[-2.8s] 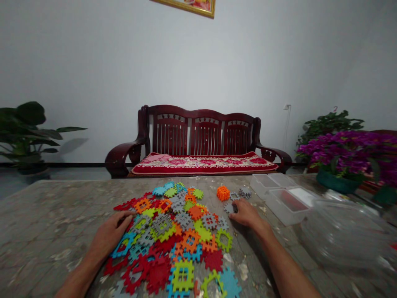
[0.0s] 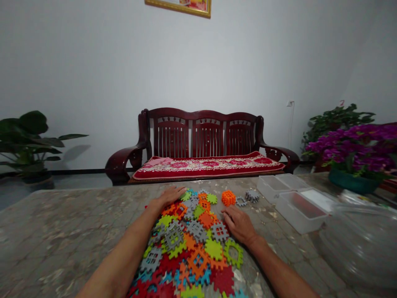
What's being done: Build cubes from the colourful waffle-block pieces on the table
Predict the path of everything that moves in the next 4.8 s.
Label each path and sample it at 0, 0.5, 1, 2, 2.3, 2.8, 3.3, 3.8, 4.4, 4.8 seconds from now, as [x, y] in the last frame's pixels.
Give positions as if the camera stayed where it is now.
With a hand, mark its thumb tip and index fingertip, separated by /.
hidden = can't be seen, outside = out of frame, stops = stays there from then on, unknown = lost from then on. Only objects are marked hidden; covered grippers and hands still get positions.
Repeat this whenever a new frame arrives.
solid orange waffle piece: [206, 219] [206, 219] [206, 219] [206, 219] [206, 219] [206, 219] [206, 219] [216, 234] [217, 230] [236, 214]
pile of colourful waffle pieces: [183, 247] [183, 250] [184, 253] [187, 254] [188, 255] [189, 259] [189, 255] stops
right hand: [225, 214]/[221, 216] [228, 212]/[222, 212] [224, 214]/[220, 216] [209, 202]/[206, 199] [225, 199]/[215, 199] [234, 210]/[225, 209] [229, 216]/[227, 212] [220, 233]/[220, 214] [225, 230]/[218, 212] [241, 209]/[238, 203]

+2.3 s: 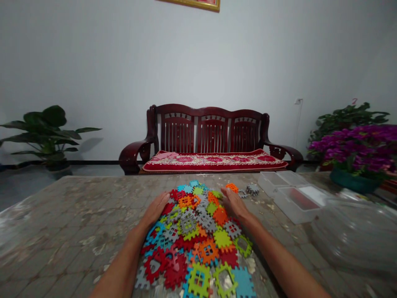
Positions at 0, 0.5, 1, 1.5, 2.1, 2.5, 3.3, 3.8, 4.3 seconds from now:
solid orange waffle piece: [220, 215] [220, 215] [220, 215] [221, 213] [221, 212] [237, 202] [241, 205] [221, 210] [218, 228]
left hand: [168, 196]/[171, 192] [173, 195]/[176, 192] [157, 203]/[159, 199] [152, 199]/[156, 199] stops
right hand: [227, 190]/[218, 190] [235, 199]/[226, 199] [230, 205]/[228, 202] [221, 219]/[222, 203] [226, 217]/[220, 201] [241, 199]/[238, 195] [243, 210]/[242, 199] [228, 204]/[227, 196] [223, 205]/[217, 201]

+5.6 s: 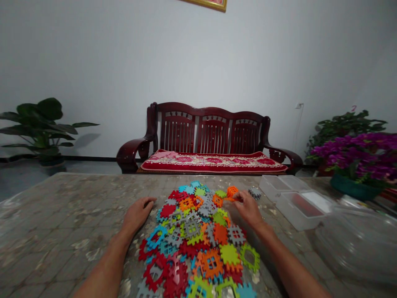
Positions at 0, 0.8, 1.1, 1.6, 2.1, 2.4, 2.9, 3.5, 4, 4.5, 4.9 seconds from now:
orange window waffle piece: [231, 199] [241, 206] [236, 191] stops
right hand: [234, 202]/[232, 202] [241, 209]/[243, 201] [237, 192]/[241, 184] [235, 191]/[238, 184] [267, 206]/[261, 201] [273, 205]/[268, 198] [284, 205]/[275, 199] [265, 187]/[259, 183] [261, 194]/[264, 185] [253, 197]/[257, 186] [256, 195]/[260, 187]

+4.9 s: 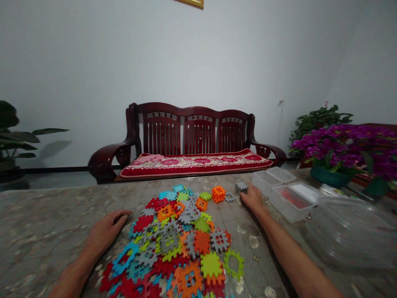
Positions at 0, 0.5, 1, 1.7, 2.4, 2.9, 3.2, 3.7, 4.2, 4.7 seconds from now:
orange window waffle piece: [218, 191] [218, 191] [218, 191] [219, 188] [217, 192] [217, 192] [217, 194] [219, 206] [220, 196] [220, 186]
right hand: [243, 193]/[246, 184] [234, 202]/[229, 198] [222, 204]/[228, 186] [217, 195]/[227, 181] [222, 198]/[222, 187] [218, 197]/[221, 190] [219, 198]/[220, 190] [220, 210]/[223, 197] [221, 203]/[224, 190] [224, 187]/[227, 177]

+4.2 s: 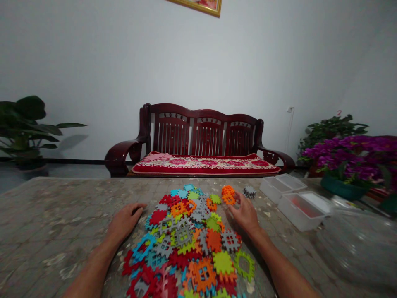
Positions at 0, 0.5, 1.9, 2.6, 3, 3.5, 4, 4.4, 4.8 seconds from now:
orange window waffle piece: [230, 198] [230, 189] [228, 190] [228, 190] [228, 190] [228, 190] [228, 190] hidden hidden
orange cut-out waffle piece: [212, 204] [212, 204] [216, 214] [234, 201] [236, 205] [239, 205] [231, 185] [229, 189] [228, 189]
solid lime green waffle piece: [215, 199] [215, 199] [216, 209] [226, 209] stops
right hand: [231, 205]/[233, 193] [233, 190]/[236, 180] [223, 222]/[211, 211] [237, 207]/[231, 205] [237, 211]/[239, 203] [239, 208]/[243, 200] [233, 189]/[236, 179] [228, 192]/[237, 176] [227, 194]/[234, 176]

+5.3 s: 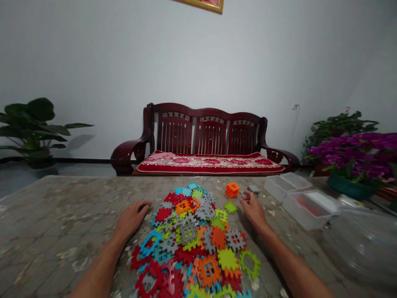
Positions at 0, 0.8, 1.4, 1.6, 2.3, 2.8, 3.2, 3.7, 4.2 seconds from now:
grey window waffle piece: [235, 240] [235, 240] [235, 240] [235, 240] [234, 238] [237, 227] [244, 216] [247, 211] [250, 200]
right hand: [241, 198]/[243, 192] [242, 210]/[237, 206] [243, 210]/[237, 206] [243, 210]/[237, 206] [241, 252]/[229, 224] [240, 237]/[232, 218] [248, 215]/[247, 202] [247, 216]/[247, 206] [250, 203]/[254, 197]

